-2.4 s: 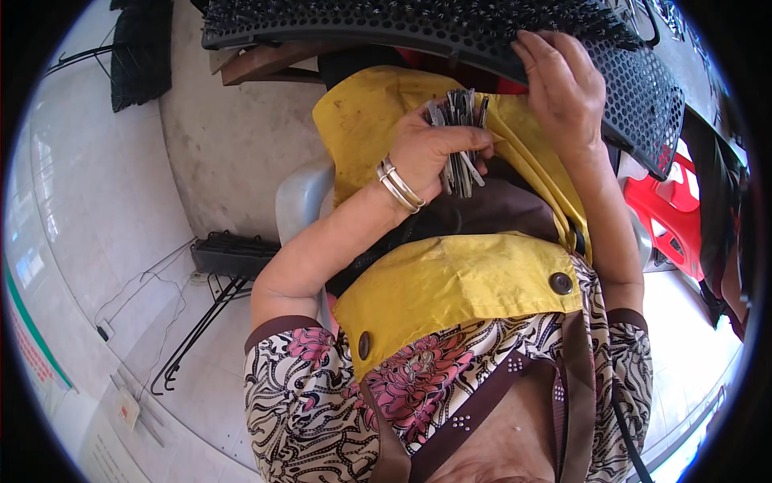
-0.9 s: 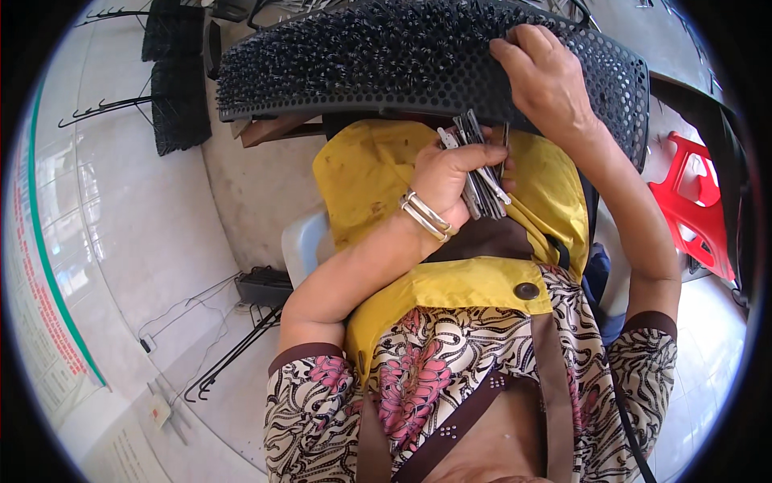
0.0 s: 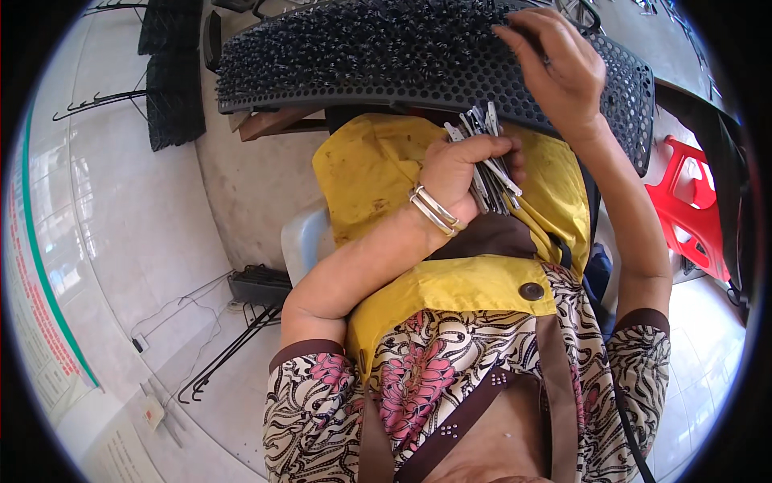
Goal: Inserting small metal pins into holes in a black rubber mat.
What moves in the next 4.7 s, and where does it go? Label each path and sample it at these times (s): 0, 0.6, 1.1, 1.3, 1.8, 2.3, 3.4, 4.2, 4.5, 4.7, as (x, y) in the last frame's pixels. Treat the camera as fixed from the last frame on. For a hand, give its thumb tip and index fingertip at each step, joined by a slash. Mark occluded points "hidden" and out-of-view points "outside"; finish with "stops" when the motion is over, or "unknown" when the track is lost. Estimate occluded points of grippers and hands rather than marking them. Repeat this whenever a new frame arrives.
bundle of metal pins: (487, 159) (494, 165) (493, 167) (492, 168) (494, 169) (493, 170) (488, 175) stops
few metal pins: hidden (512, 117) (536, 51) (530, 47) hidden hidden hidden hidden hidden hidden
metal pin: hidden hidden hidden hidden (509, 131) (511, 135) (503, 136) (522, 132) (525, 57) hidden
left hand: (498, 138)/(509, 138) (513, 145)/(512, 139) (513, 149)/(511, 144) (513, 151)/(510, 147) (513, 152)/(519, 151) (510, 153)/(518, 151) (513, 157)/(507, 158) (516, 155)/(519, 148) (510, 156)/(512, 151) (510, 154)/(511, 152)
right hand: (512, 29)/(522, 26) (513, 122)/(510, 109) (565, 43)/(562, 30) (558, 43)/(556, 28) (542, 59)/(537, 46) (524, 54)/(520, 41) (494, 42)/(499, 36) (535, 105)/(534, 110) (551, 45)/(550, 42) (519, 39)/(522, 36)

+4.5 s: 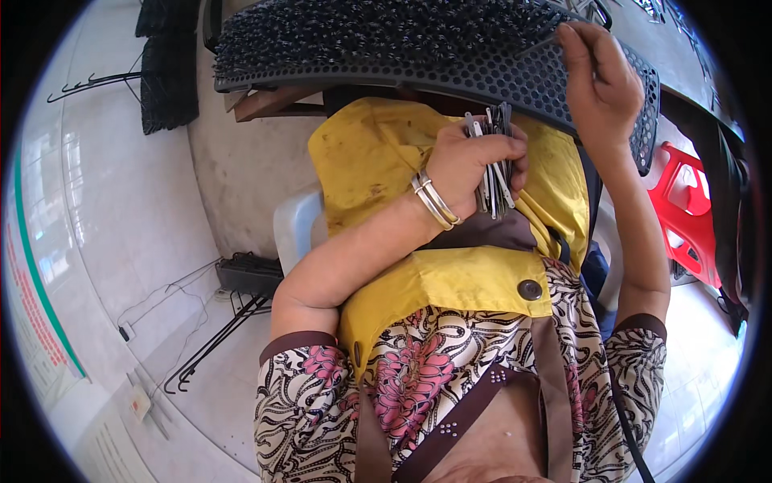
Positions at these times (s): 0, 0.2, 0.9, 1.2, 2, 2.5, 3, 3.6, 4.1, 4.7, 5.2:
few metal pins: hidden hidden hidden hidden (533, 129) (533, 123) (535, 114) (516, 38) hidden hidden hidden
left hand: (516, 143)/(517, 139) (516, 141)/(516, 140) (516, 142)/(516, 141) (519, 143)/(517, 142) (514, 136)/(514, 133) (524, 144)/(527, 142) (525, 142)/(528, 138) (511, 130)/(508, 126) stops
right hand: (565, 35)/(564, 32) (532, 26)/(536, 23) (523, 30)/(524, 22) (516, 41)/(517, 25) (554, 88)/(546, 98) (551, 91)/(543, 94) (542, 99)/(537, 85) (538, 42)/(537, 21) (506, 37)/(500, 23) (487, 39)/(508, 39) (507, 39)/(505, 26)

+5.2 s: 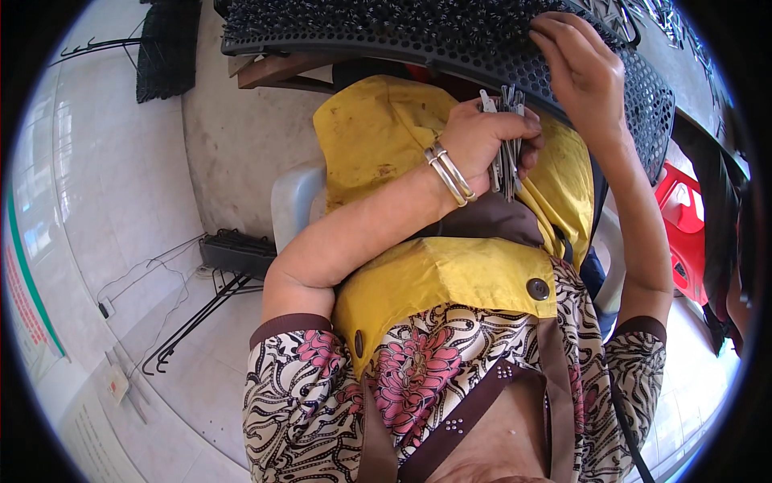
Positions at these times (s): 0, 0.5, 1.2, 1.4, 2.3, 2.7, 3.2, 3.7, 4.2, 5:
bundle of metal pins: (504, 142) (519, 153) (546, 142) (540, 147) (512, 211) (517, 221) (530, 160) (533, 138) stops
few metal pins: hidden hidden (593, 119) (616, 90) hidden hidden hidden hidden hidden hidden
left hand: (532, 123)/(532, 123) (557, 152)/(557, 148) (575, 130)/(575, 132) (569, 135)/(570, 138) (542, 219)/(538, 216) (538, 249)/(537, 243) (560, 162)/(553, 169) (558, 130)/(557, 131) stops
right hand: (542, 37)/(543, 24) (550, 108)/(545, 116) (615, 111)/(607, 100) (640, 91)/(634, 78) (608, 52)/(607, 39) (604, 38)/(605, 30) (594, 35)/(606, 33) (602, 42)/(608, 38) (616, 44)/(626, 41) (607, 46)/(611, 38)

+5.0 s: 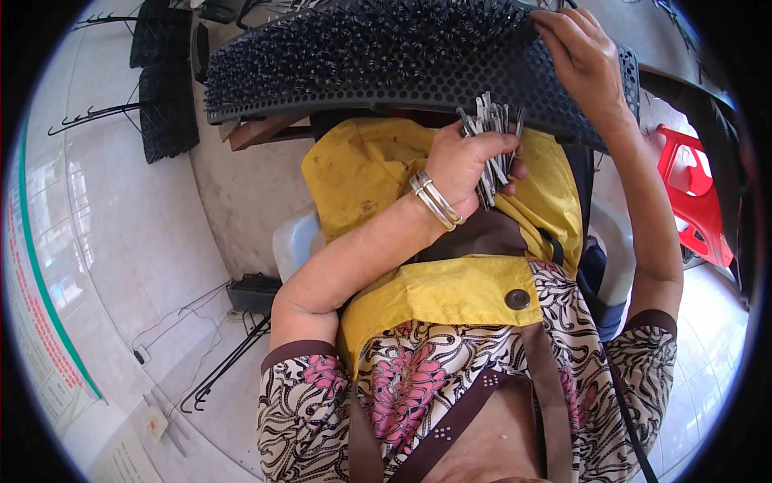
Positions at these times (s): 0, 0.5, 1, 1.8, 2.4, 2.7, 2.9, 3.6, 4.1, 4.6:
metal pin: (520, 124) (519, 126) (520, 125) (550, 60) hidden hidden hidden hidden hidden hidden
metal pin: hidden hidden hidden hidden (515, 124) (513, 121) (540, 79) hidden hidden hidden
right hand: (545, 30)/(544, 21) (553, 30)/(554, 12) (525, 24)/(527, 14) (567, 40)/(569, 30) (534, 37)/(531, 19) (524, 119)/(521, 102) (548, 67)/(549, 54) (522, 35)/(518, 20) (530, 112)/(531, 107) (608, 32)/(609, 20)

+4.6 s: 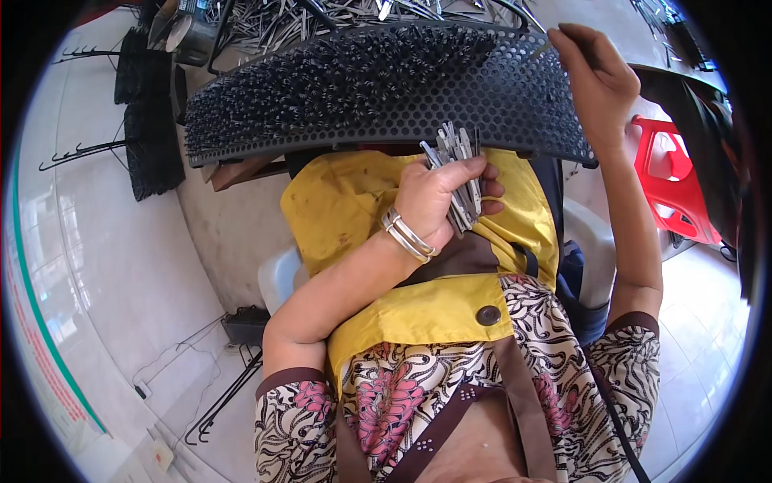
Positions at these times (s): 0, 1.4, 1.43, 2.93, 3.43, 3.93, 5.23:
bundle of metal pins: (460, 176) (480, 159) (478, 159) (473, 167) (471, 169) (464, 160) (473, 167)
left hand: (479, 160)/(481, 160) (510, 145)/(505, 141) (508, 145)/(504, 141) (500, 151)/(496, 148) (499, 155)/(493, 149) (495, 147)/(486, 139) (498, 156)/(497, 147)
right hand: (558, 37)/(558, 24) (516, 113)/(511, 96) (520, 102)/(515, 85) (537, 44)/(539, 34) (530, 30)/(555, 28) (499, 101)/(496, 86) (492, 135)/(489, 118)

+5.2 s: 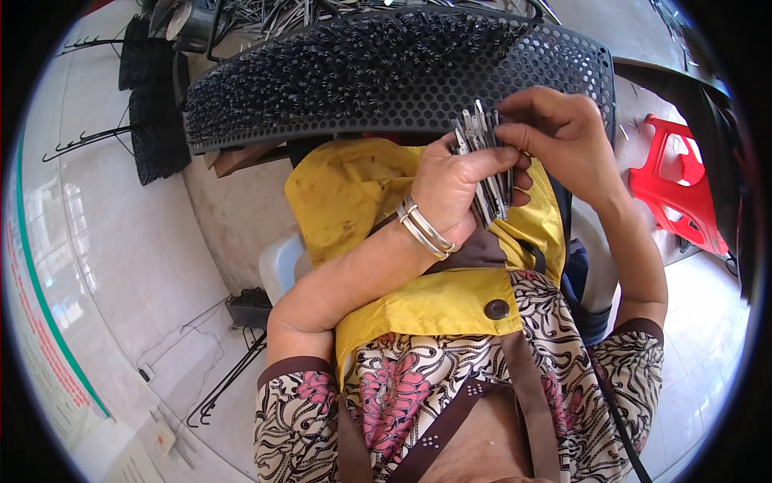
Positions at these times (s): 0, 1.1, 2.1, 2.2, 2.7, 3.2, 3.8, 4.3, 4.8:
metal pin: hidden (496, 129) (517, 76) (510, 49) hidden hidden hidden hidden hidden
metal pin: hidden hidden hidden hidden hidden (482, 126) (517, 68) hidden hidden
left hand: (512, 154)/(512, 144) (506, 145)/(507, 146) (499, 145)/(503, 144) (500, 147)/(504, 145) (502, 147)/(506, 143) (505, 148)/(511, 143) (500, 145)/(505, 144) (500, 142)/(505, 141) (507, 148)/(508, 143)
right hand: (507, 132)/(505, 113) (524, 39)/(528, 33) (537, 55)/(535, 41) (531, 33)/(532, 21) (511, 33)/(509, 20) (494, 124)/(494, 110) (541, 47)/(543, 35) (508, 50)/(503, 38) (507, 59)/(498, 48)

